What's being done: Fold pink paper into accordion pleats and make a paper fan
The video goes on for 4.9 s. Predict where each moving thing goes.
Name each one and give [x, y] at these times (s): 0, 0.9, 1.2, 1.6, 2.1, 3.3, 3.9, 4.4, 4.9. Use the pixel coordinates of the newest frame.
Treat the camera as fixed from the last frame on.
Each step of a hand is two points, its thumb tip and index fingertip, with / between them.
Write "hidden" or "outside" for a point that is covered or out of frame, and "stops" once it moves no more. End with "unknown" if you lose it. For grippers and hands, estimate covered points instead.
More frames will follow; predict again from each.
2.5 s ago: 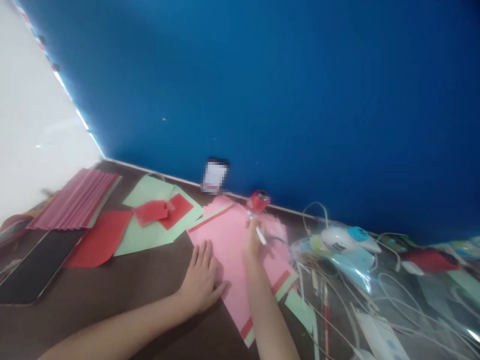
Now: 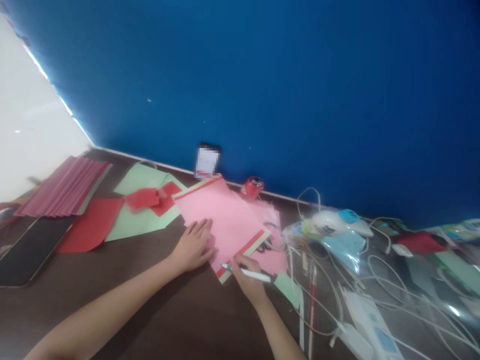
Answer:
white pen with blue band: [247, 272] [251, 271] [247, 270] [255, 269] [254, 264] [256, 264] [250, 261] [257, 258] [258, 256]
right hand: [232, 258]/[238, 275] [236, 254]/[241, 271] [234, 253]/[242, 269] [242, 250]/[246, 268] [241, 248]/[245, 264] [243, 249]/[248, 265] [237, 246]/[240, 259] [244, 243]/[248, 257] [247, 240]/[249, 254]

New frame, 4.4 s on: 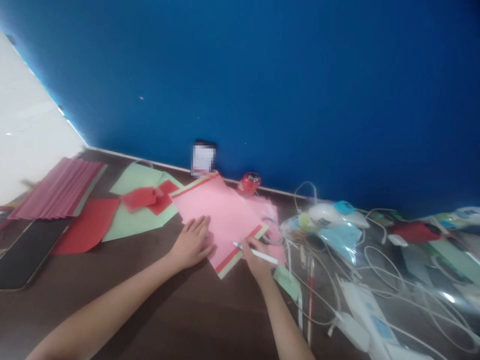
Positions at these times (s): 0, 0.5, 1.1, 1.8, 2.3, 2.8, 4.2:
white pen with blue band: [255, 252] [256, 251] [259, 254] [255, 256] [255, 256] [260, 257] [265, 255]
right hand: [242, 238]/[247, 252] [245, 235]/[247, 249] [248, 238]/[250, 253] [245, 242]/[248, 259] [246, 241]/[249, 257] [248, 244]/[251, 261] [255, 241]/[257, 257]

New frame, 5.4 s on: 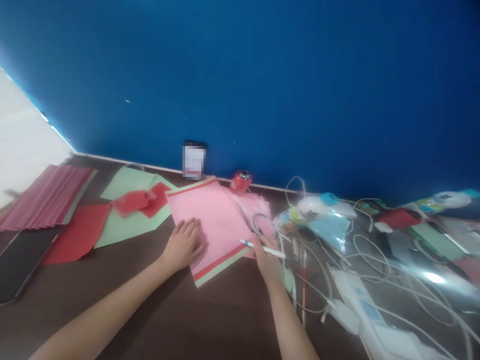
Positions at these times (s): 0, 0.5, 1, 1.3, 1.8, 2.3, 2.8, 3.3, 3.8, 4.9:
white pen with blue band: [263, 248] [264, 249] [266, 249] [265, 250] [273, 249] [268, 251] [266, 252] [260, 249] [254, 253] [245, 251]
left hand: [204, 241]/[203, 226] [204, 241]/[202, 227] [204, 241]/[202, 225] [204, 241]/[203, 226] [204, 241]/[202, 227] [204, 241]/[203, 229] [204, 241]/[202, 229] [204, 241]/[202, 228] [204, 241]/[201, 231] [201, 240]/[206, 236]
right hand: [254, 235]/[255, 250] [256, 236]/[256, 250] [258, 234]/[255, 246] [256, 236]/[256, 249] [263, 234]/[260, 246] [260, 236]/[257, 247] [256, 236]/[255, 247] [249, 236]/[250, 249] [243, 239]/[243, 252] [240, 245]/[232, 242]

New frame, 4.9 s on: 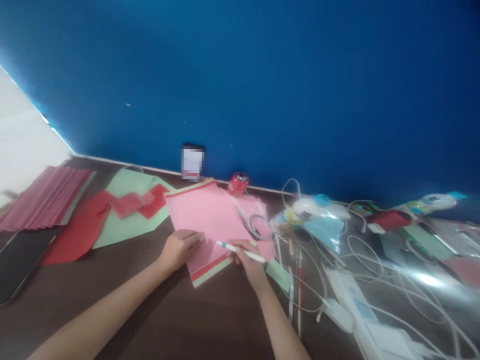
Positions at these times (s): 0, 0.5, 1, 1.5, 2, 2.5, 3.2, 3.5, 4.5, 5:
pink paper sheet with red and green borders: [209, 226] [209, 226] [209, 226] [209, 226] [209, 226] [209, 226] [209, 226] [209, 226] [207, 221] [207, 305]
white pen with blue band: [241, 251] [227, 256] [231, 261] [223, 284] [215, 297] [221, 290] [251, 252] [270, 241] hidden hidden
left hand: [199, 240]/[203, 236] [199, 241]/[203, 239] [207, 259]/[216, 249] [205, 245]/[207, 258] [204, 250]/[199, 265] [204, 248]/[200, 262] [205, 254]/[208, 239] [211, 272]/[217, 261] [199, 260]/[202, 262] [191, 267]/[204, 258]
right hand: [237, 246]/[229, 243] [220, 255]/[213, 250] [225, 258]/[216, 257] [212, 276]/[198, 270] [207, 285]/[192, 277] [208, 280]/[195, 275] [244, 248]/[240, 245] [279, 245]/[264, 230] [235, 260]/[233, 256] [244, 260]/[239, 266]

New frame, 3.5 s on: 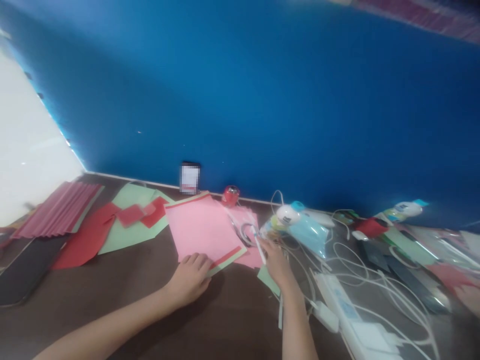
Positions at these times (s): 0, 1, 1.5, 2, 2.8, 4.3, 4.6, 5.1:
pink paper sheet with red and green borders: [201, 233] [202, 228] [199, 288] [190, 294] [190, 291] [187, 294] [188, 297] [192, 294]
left hand: [206, 277]/[211, 266] [195, 264]/[197, 267] [187, 258]/[198, 253] unknown
right hand: [268, 251]/[254, 236] [227, 263]/[225, 260] [230, 252]/[227, 259] [222, 232]/[220, 235] [221, 236]/[218, 237] [221, 237]/[221, 241] [221, 237]/[221, 238] [223, 235]/[219, 235]

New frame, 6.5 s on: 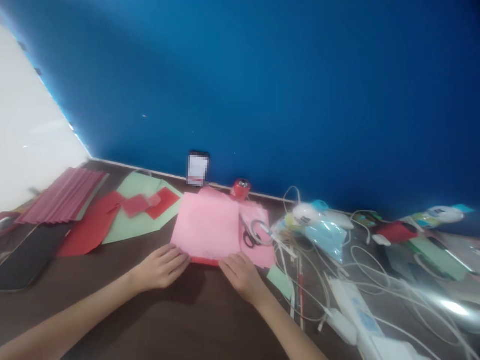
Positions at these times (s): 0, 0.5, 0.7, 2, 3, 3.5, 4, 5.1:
pink paper sheet with red and green borders: [208, 228] [211, 229] [210, 228] [206, 283] [199, 271] [196, 273] [196, 274] [204, 222]
left hand: [179, 263]/[191, 262] [184, 258]/[189, 260] [185, 253]/[186, 258] [186, 249]/[184, 254] [186, 216]/[190, 217] [185, 221]/[187, 223] [194, 217]/[193, 220] [180, 246]/[188, 242]
right hand: [226, 265]/[219, 264] [224, 264]/[221, 269] [224, 260]/[221, 263] [246, 266]/[241, 262] [233, 223]/[227, 225] [223, 229]/[227, 233] [224, 224]/[223, 226] [220, 250]/[215, 245]

